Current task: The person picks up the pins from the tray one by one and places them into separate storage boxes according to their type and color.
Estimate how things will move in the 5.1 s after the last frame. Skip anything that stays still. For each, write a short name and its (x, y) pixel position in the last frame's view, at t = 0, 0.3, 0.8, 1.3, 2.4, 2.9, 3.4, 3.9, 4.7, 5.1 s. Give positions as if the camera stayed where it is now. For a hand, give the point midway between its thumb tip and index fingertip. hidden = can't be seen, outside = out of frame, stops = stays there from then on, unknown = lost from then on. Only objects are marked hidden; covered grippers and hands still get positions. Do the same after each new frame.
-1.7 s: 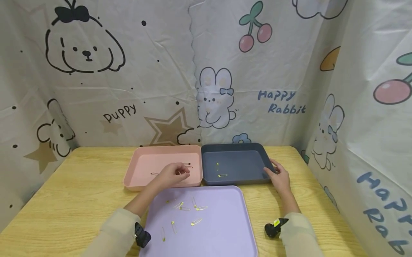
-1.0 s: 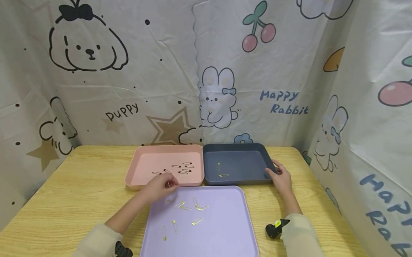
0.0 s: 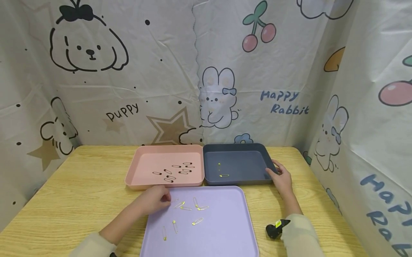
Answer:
gold safety pin: (173, 201) (174, 201) (174, 200) (175, 201) (193, 168) (203, 161) (211, 158) (218, 154) (227, 156) (228, 156)
left hand: (170, 200) (170, 200) (168, 199) (168, 199) (187, 173) (197, 164) (206, 160) (212, 158) (222, 158) (224, 160)

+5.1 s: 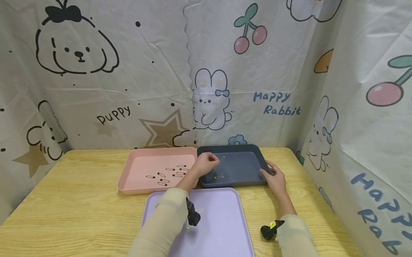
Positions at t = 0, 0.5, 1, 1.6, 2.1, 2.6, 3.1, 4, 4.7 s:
gold safety pin: (222, 158) (222, 159) (223, 161) (223, 163) (220, 169) stops
left hand: (218, 161) (217, 163) (218, 164) (218, 165) (218, 161) (217, 159) (210, 160) (189, 171) (174, 188)

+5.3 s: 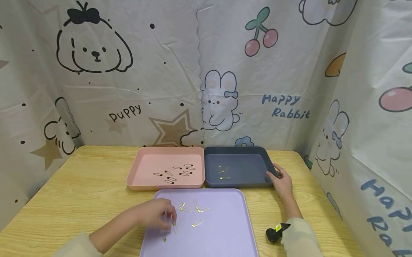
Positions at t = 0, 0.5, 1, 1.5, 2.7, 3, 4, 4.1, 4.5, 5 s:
gold safety pin: (164, 236) (164, 237) (166, 236) (170, 227) (200, 168) (202, 164) (210, 154) stops
left hand: (173, 221) (166, 229) (165, 230) (166, 222) (196, 168) (199, 164) (207, 157) stops

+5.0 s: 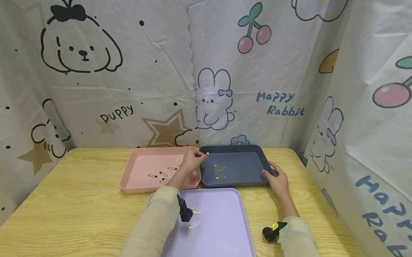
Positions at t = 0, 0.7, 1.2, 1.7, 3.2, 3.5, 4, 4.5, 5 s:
gold safety pin: (207, 154) (206, 155) (207, 156) (207, 156) (208, 166) stops
left hand: (205, 157) (205, 158) (205, 158) (206, 158) (207, 159) (203, 161) (199, 165) (194, 172) (187, 179)

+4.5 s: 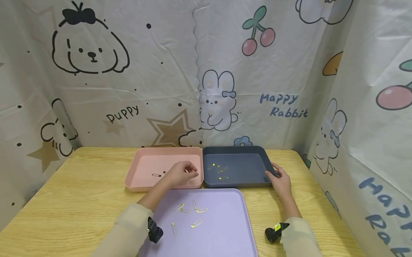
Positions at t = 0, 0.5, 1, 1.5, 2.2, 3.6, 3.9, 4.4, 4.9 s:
gold safety pin: (180, 207) (180, 207) (180, 207) (180, 207) (180, 206) (181, 208) (180, 208) (183, 199) (193, 191)
left hand: (197, 172) (191, 178) (184, 182) (179, 192) (174, 206) (175, 205) (174, 206) (178, 199) (187, 192)

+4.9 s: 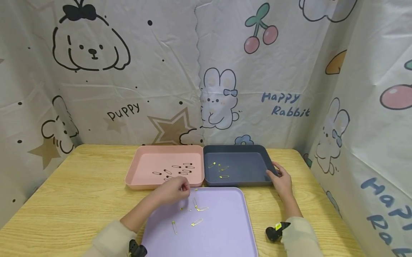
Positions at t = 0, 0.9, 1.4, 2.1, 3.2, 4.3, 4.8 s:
gold safety pin: (194, 190) (196, 183) (198, 178) (204, 172) (216, 165) (228, 160) (234, 160)
left hand: (187, 190) (191, 183) (192, 178) (198, 173) (209, 166) (222, 161) (228, 163)

